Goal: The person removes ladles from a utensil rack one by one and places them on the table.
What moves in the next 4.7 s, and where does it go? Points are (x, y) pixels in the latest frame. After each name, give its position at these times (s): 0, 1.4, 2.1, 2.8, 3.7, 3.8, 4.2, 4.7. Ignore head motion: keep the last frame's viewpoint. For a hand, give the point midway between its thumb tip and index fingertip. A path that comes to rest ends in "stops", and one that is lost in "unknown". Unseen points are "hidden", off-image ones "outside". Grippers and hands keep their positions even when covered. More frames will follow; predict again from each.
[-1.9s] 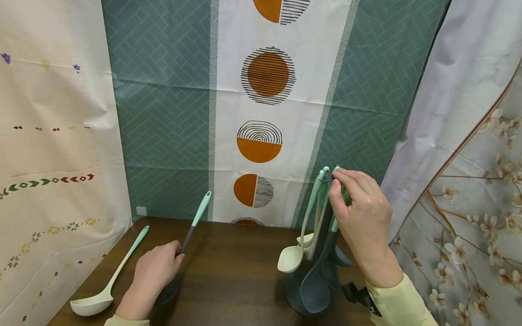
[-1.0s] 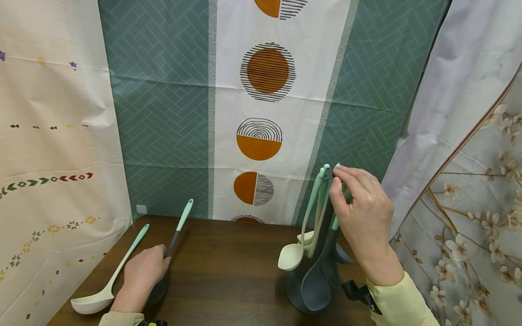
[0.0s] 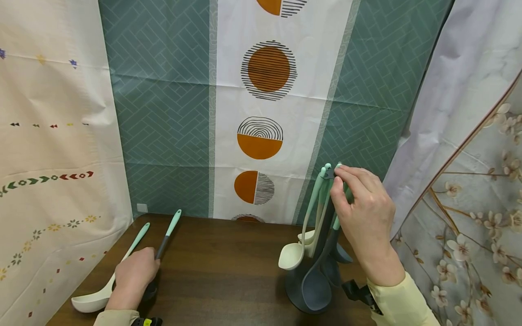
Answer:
dark gray ladle with mint handle: (159, 255) (151, 260) (150, 262) (150, 261) (144, 268) stops
left hand: (152, 265) (143, 272) (142, 273) (140, 273) (171, 244) (176, 242) (198, 237) (233, 232)

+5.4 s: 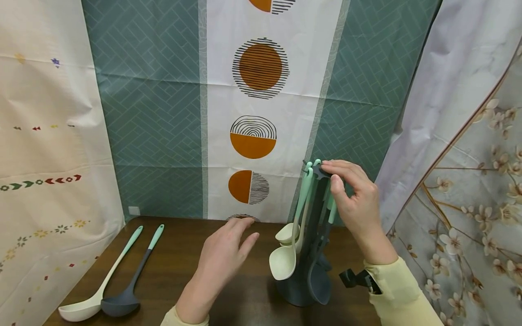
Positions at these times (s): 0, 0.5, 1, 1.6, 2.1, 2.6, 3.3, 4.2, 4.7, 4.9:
cream ladle with mint handle: (296, 223) (296, 223) (296, 223) (293, 224) (290, 221) (290, 224) (294, 226) (292, 231) (286, 226) (284, 226)
left hand: (253, 229) (267, 230) (280, 231) (290, 235) (292, 237) (292, 242) (299, 249) (299, 251) (293, 246) (291, 245)
right hand: (326, 171) (326, 172) (326, 172) (316, 172) stops

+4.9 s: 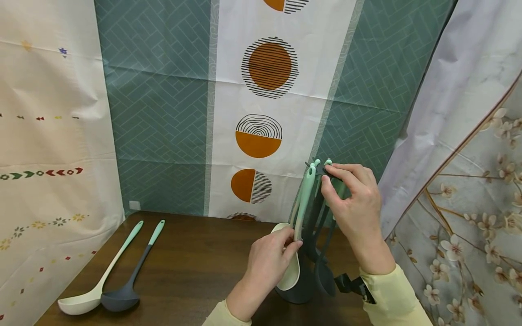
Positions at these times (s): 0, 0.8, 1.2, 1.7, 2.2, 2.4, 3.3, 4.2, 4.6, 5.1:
cream ladle with mint handle: (298, 226) (291, 223) (287, 222) (281, 218) (274, 219) (265, 220) (237, 227) (208, 234) (202, 238) (193, 241)
left hand: (297, 245) (292, 239) (287, 238) (282, 234) (275, 234) (266, 235) (235, 240) (206, 246) (199, 249) (191, 250)
right hand: (324, 172) (330, 172) (330, 172) (330, 172) (332, 172) stops

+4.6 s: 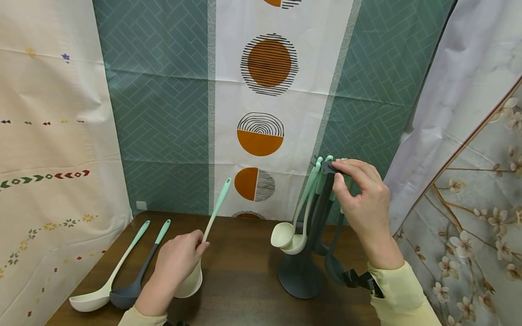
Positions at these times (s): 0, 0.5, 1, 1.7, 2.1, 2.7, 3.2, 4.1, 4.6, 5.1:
cream ladle with mint handle: (205, 237) (196, 240) (191, 244) (183, 248) (180, 251) (175, 255) (173, 256) (170, 259) stops
left hand: (202, 248) (195, 249) (189, 252) (182, 255) (178, 257) (174, 260) (171, 261) (170, 264) (170, 262) (186, 246)

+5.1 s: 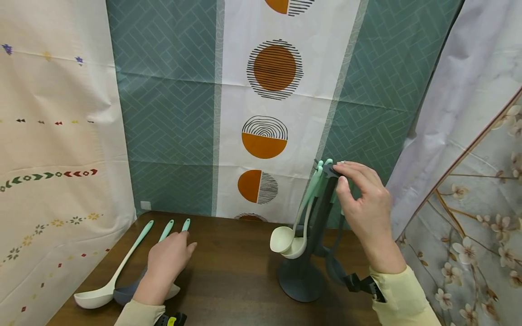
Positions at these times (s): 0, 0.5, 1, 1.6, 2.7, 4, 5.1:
cream ladle with mint handle: (299, 213) (299, 213) (299, 213) (299, 213) (293, 216) (292, 225) (291, 226)
left hand: (189, 246) (222, 236) (258, 231) (282, 229) (290, 231) (290, 242) (288, 241)

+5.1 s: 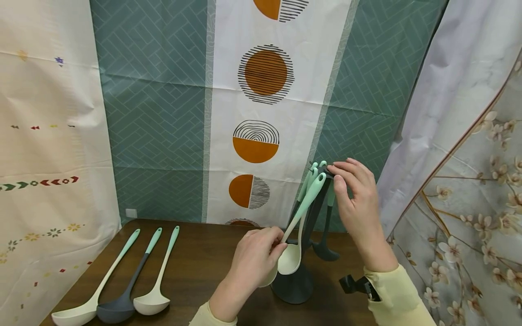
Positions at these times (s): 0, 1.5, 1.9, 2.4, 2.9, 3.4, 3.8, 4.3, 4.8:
cream ladle with mint handle: (288, 232) (278, 225) (275, 223) (259, 226) (238, 228) (222, 231) (215, 232) (208, 235) (202, 243)
left hand: (283, 246) (275, 240) (272, 238) (257, 240) (236, 242) (221, 243) (212, 242) (205, 245) (198, 252)

